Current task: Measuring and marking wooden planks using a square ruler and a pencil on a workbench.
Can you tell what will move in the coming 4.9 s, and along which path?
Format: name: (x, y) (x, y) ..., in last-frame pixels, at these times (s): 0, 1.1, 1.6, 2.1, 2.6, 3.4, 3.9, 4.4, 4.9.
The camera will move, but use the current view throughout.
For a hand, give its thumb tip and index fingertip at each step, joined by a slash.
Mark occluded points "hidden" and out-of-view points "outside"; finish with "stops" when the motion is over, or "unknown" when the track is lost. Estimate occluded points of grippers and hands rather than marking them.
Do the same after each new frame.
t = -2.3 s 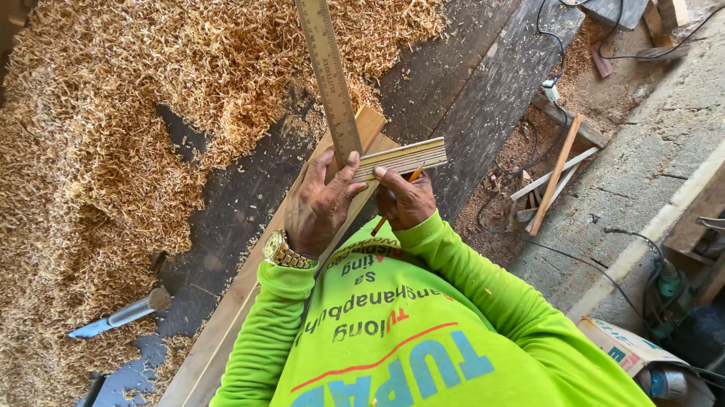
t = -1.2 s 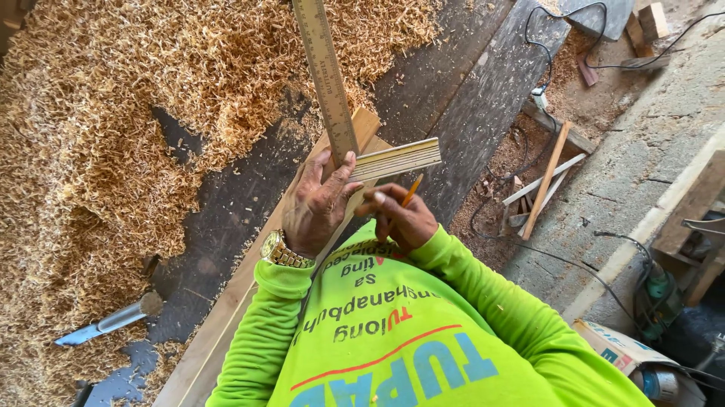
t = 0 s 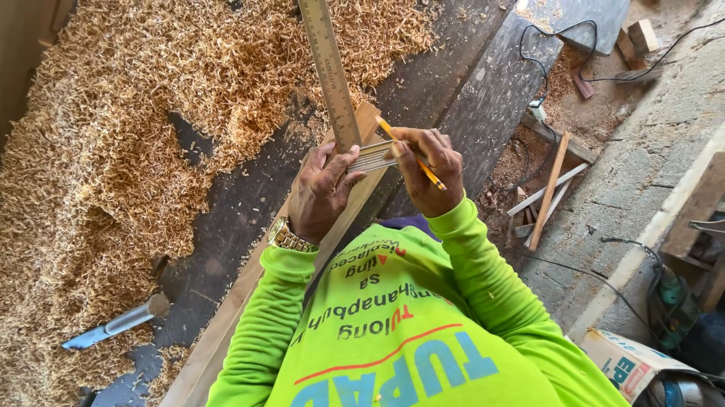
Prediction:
yellow pencil: (410, 154) (387, 145) (387, 146) (390, 168) (394, 173) (392, 151) (392, 153) (404, 156) (392, 137)
right hand: (398, 141)/(395, 131) (374, 172)/(369, 138) (372, 169)/(366, 139) (382, 172)/(371, 139) (384, 174)/(374, 147) (381, 150)/(370, 124) (384, 153)/(373, 126) (395, 163)/(379, 140) (381, 139)/(372, 119)

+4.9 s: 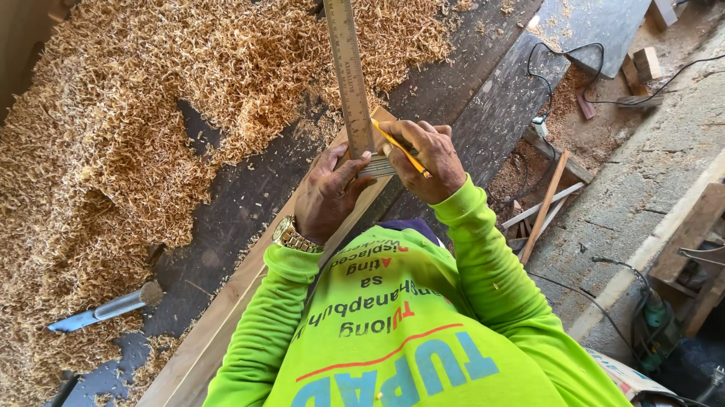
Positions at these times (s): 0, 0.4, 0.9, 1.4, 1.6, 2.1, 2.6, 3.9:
metal try square: (355, 104) (355, 104) (363, 107) (477, 112) (475, 106) (448, 83) (436, 76) (443, 69)
yellow pencil: (401, 148) (410, 170) (420, 152) (495, 171) (480, 163) (462, 140) (486, 145) (442, 113)
long wooden plank with a stepped edge: (247, 285) (247, 285) (247, 285) (234, 321) (236, 321) (243, 308) (241, 291) (237, 321)
left hand: (373, 182)/(369, 156) (371, 182)/(367, 154) (369, 187)/(362, 149) (308, 258)/(270, 225) (315, 251)/(291, 230) (305, 241)/(281, 219) (278, 218)/(263, 212) (266, 270)/(222, 274)
right hand: (391, 149)/(383, 129) (397, 174)/(386, 155) (394, 153)/(405, 151) (479, 158)/(486, 163) (463, 155)/(473, 153) (443, 143)/(455, 126) (477, 138)/(480, 127) (432, 114)/(437, 109)

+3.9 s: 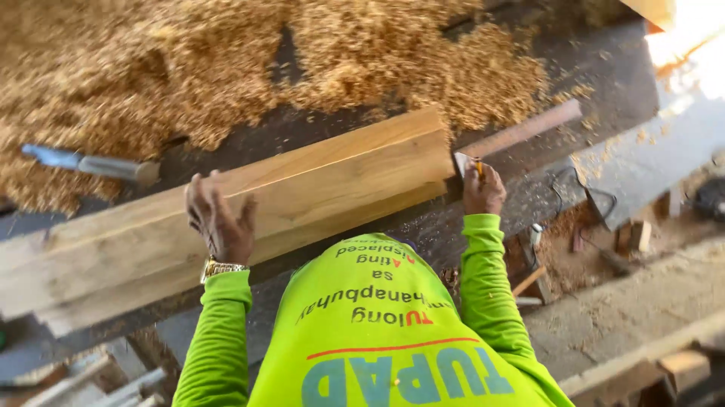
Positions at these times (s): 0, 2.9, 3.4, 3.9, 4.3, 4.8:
metal try square: (504, 138) (477, 132) (538, 162) (546, 202) (387, 347) (381, 331)
yellow pencil: (479, 170) (453, 224) (507, 208) (539, 291) (491, 377) (455, 288)
long wooden plank with a stepped edge: (210, 220) hidden (319, 162) stops
right hand: (473, 165)/(476, 164) (438, 223)/(460, 220) (500, 216)/(523, 202) (538, 285)/(541, 268) (488, 365)/(461, 355) (453, 295)/(435, 287)

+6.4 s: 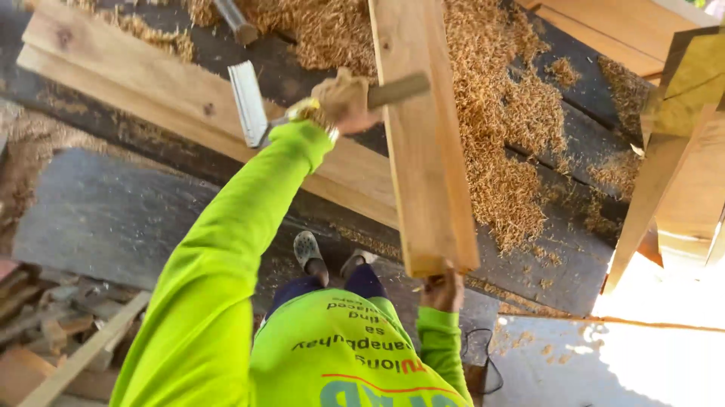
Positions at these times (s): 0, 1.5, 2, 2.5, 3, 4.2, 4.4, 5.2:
metal try square: (312, 111) (232, 225) outside (38, 336) (108, 311) (159, 256) (186, 262) (297, 309)
yellow pencil: hidden (438, 71) (407, 4) (344, 163) (308, 75) (365, 106) (458, 204) (402, 240)
long wooden plank with a stepped edge: (417, 102) (217, 173) (201, 163) (214, 149) (219, 121) (234, 89) (297, 301) (297, 301)
left hand: (383, 117)/(362, 97) (240, 198)/(242, 208) (8, 292)/(2, 303) (75, 322)/(48, 322) (134, 305)/(139, 305) (178, 244)/(176, 250) (185, 248)/(208, 246) (307, 296)/(298, 285)
right hand: (441, 265)/(441, 266) (424, 80)/(422, 77) (391, 13)/(403, 17) (333, 158)/(330, 166) (287, 71)/(294, 96) (354, 90)/(346, 89) (473, 189)/(451, 177) (393, 226)/(388, 219)

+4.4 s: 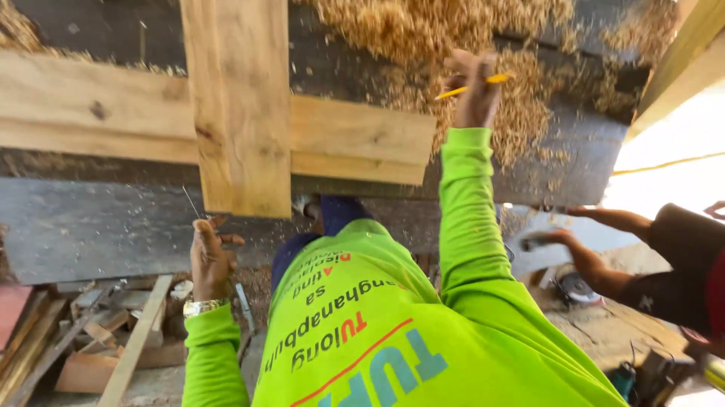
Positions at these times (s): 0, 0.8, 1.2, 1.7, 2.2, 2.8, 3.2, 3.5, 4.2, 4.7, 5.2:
metal try square: (210, 237) (336, 253) (345, 222) (349, 218) (347, 215) (348, 212) (346, 207) (344, 204) stops
yellow pencil: (473, 86) (421, 154) (394, 146) (396, 151) (399, 148) (402, 149) (401, 145) (402, 146) (374, 186) (372, 184) (366, 180)
left hand: (201, 222)/(226, 217) (341, 238)/(330, 231) (347, 208)/(328, 204) (351, 206)/(332, 202) (352, 200)/(333, 202) (351, 197)/(332, 199) (349, 193)/(331, 194) (348, 189)/(329, 191) (356, 188)/(335, 186) stops
right hand: (487, 59)/(456, 58) (407, 142)/(400, 136) (380, 137)/(376, 131) (384, 144)/(378, 138) (388, 142)/(381, 135) (390, 142)/(382, 135) (389, 139)/(382, 132) (389, 138)/(381, 133) (375, 174)/(351, 165) (370, 174)/(349, 163) (365, 172)/(344, 164)

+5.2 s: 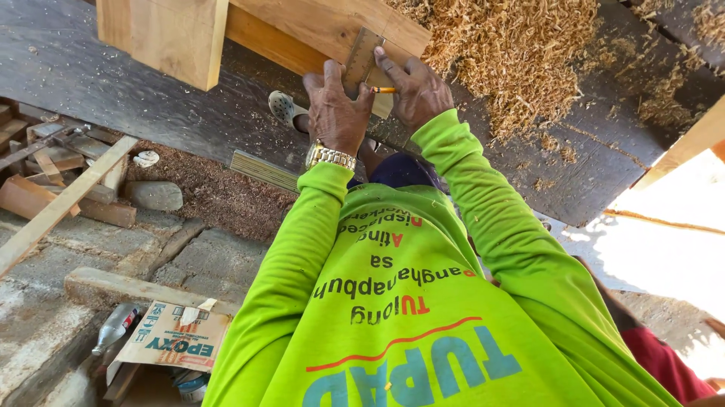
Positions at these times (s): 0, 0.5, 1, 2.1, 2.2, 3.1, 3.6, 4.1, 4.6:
metal try square: (346, 94) (341, 89) (347, 86) (351, 88) (351, 87) (287, 101) outside outside outside
yellow pencil: (386, 89) (393, 80) (395, 79) (398, 89) (399, 89) (443, 87) (352, 92) (125, 36) outside
left hand: (366, 84)/(343, 66) (362, 81)/(340, 64) (367, 78)/(344, 62) (371, 83)/(350, 64) (372, 83)/(350, 63) (330, 75)/(307, 52) outside outside outside
right hand: (393, 81)/(376, 48) (399, 78)/(379, 47) (401, 77)/(380, 46) (403, 92)/(386, 53) (403, 91)/(387, 53) (434, 60)/(428, 38) (348, 53)/(348, 58) (120, 8)/outside outside

